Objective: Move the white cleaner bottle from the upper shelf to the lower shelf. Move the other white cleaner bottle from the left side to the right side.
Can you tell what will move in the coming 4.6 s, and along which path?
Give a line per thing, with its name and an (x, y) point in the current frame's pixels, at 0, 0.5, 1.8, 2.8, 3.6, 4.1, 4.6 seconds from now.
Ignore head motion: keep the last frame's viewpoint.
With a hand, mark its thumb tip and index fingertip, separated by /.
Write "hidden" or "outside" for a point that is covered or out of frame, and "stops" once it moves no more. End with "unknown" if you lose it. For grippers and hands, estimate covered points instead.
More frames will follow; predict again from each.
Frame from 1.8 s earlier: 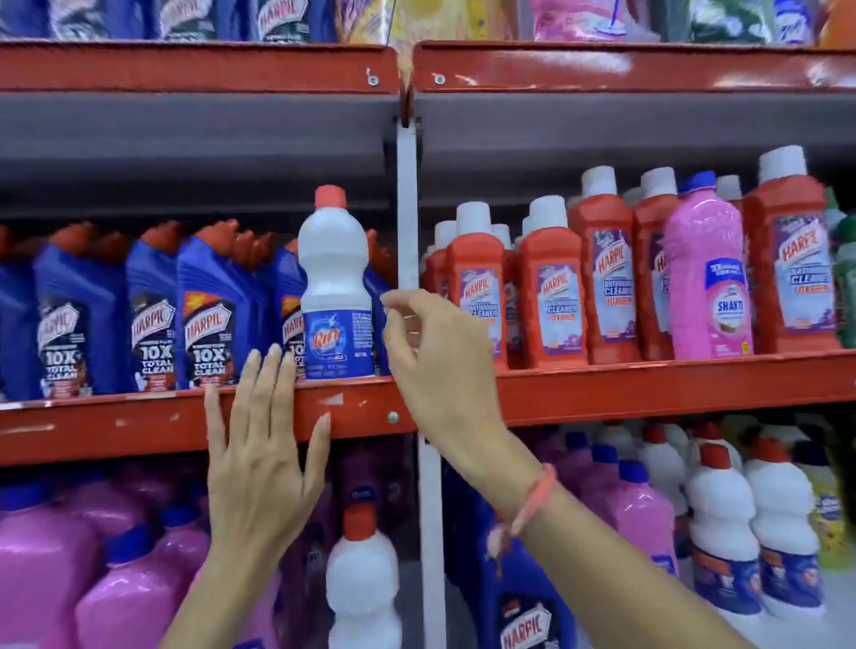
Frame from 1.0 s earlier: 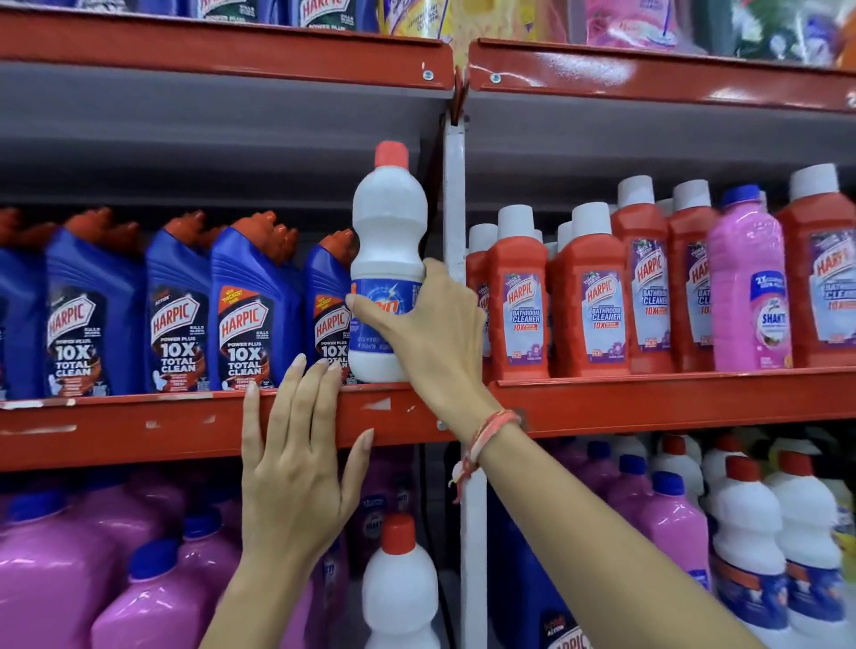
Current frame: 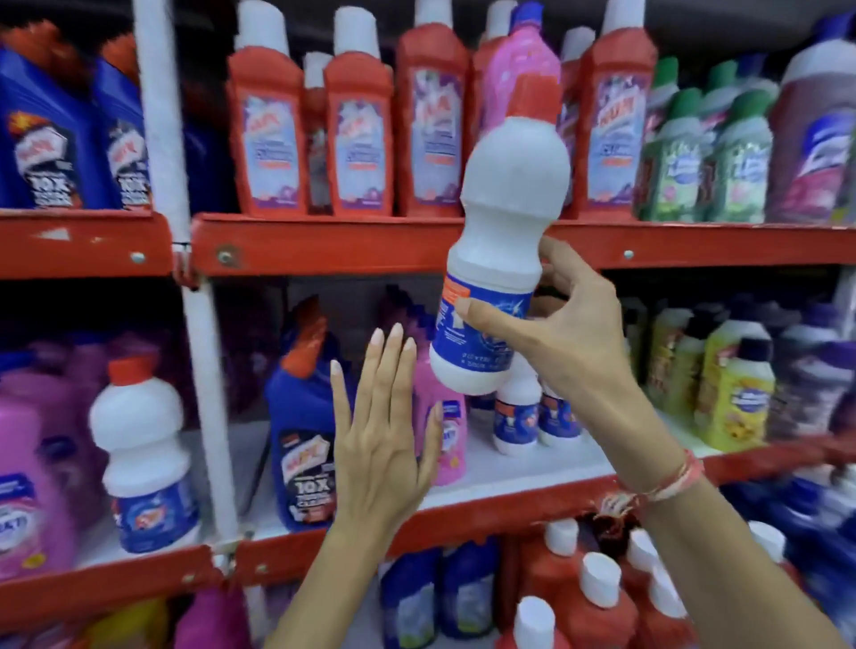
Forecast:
white cleaner bottle with red cap: (502, 238) (608, 358) (605, 395) stops
white cleaner bottle with red cap: (144, 455) (144, 455) (144, 455) (144, 455) (133, 446) (183, 432) (419, 413)
left hand: (431, 399)/(403, 341) (541, 452)/(519, 404) (530, 472)/(510, 424) (136, 550)/(109, 498) (137, 564)/(100, 500) (169, 560)/(126, 494) (379, 506)/(352, 447)
right hand: (461, 304)/(502, 242) (596, 411)/(611, 356) (597, 423)/(631, 379) (200, 486)/(200, 458) (85, 486)/(159, 440) (135, 494)/(213, 412) (395, 457)/(434, 394)

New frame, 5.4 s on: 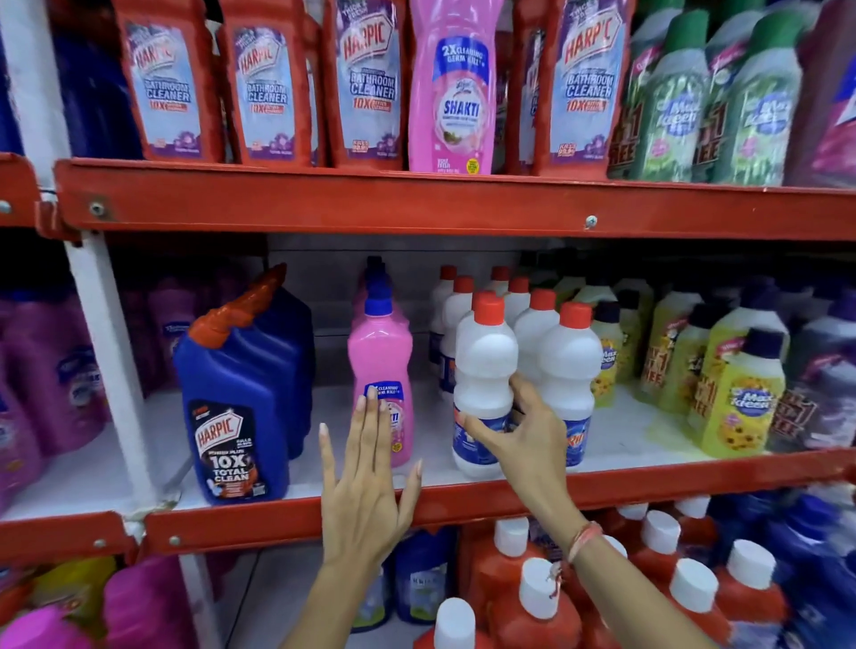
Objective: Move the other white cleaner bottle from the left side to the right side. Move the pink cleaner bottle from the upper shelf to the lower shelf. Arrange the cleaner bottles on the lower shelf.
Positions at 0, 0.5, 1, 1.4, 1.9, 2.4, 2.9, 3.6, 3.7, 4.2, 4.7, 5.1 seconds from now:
pink Shakti cleaner bottle with blue cap: (455, 70) (455, 70) (455, 70) (454, 47) (474, 19) (512, 52) (431, 317) (406, 394) stops
left hand: (415, 456)/(377, 404) (415, 451)/(376, 397) (411, 235)/(361, 156) (390, 220)/(346, 144) (392, 228)/(349, 149) (368, 306)/(321, 230) (351, 441)/(320, 377) (362, 481)/(331, 417) (363, 483)/(332, 418) (351, 475)/(334, 417) (549, 443)/(531, 409) (580, 426)/(549, 393)
right hand: (462, 416)/(494, 377) (475, 413)/(498, 376) (506, 168)/(545, 122) (409, 107)/(505, 43) (422, 70)/(520, 5) (429, 125)/(557, 60) (373, 373)/(462, 311) (365, 438)/(430, 388) (363, 441)/(429, 391) (382, 444)/(433, 395) (606, 397)/(610, 385) (599, 406)/(580, 387)

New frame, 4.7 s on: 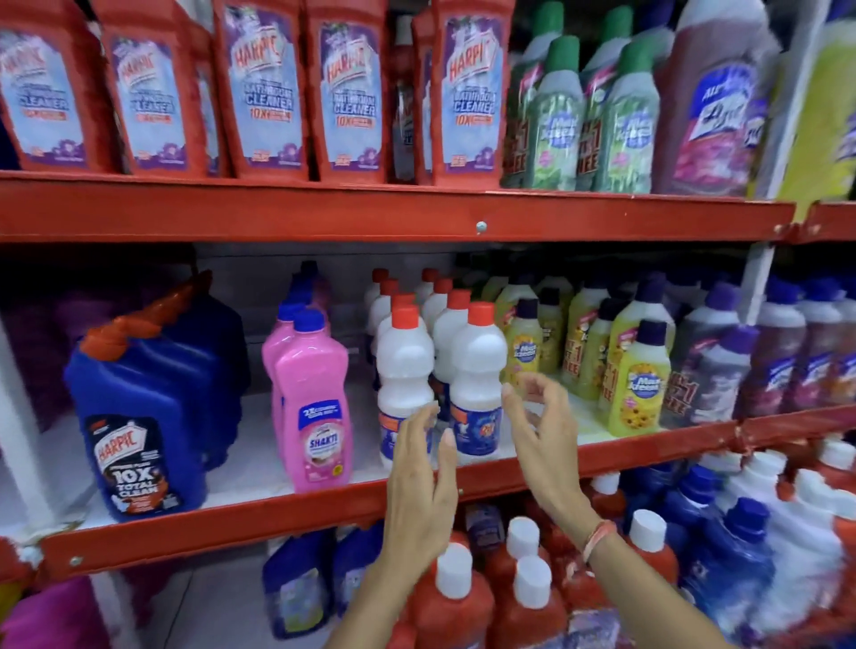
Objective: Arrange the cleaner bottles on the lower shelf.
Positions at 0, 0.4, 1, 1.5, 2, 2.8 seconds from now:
left hand: (449, 434)/(440, 403) (480, 416)/(461, 387) (420, 424)/(431, 420) (395, 412)/(396, 384) (390, 413)/(397, 394) (258, 433)/(284, 406)
right hand: (505, 388)/(514, 376) (501, 396)/(492, 380) (500, 391)/(486, 386) (437, 389)/(416, 380) (443, 396)/(425, 381) (325, 405)/(333, 400)

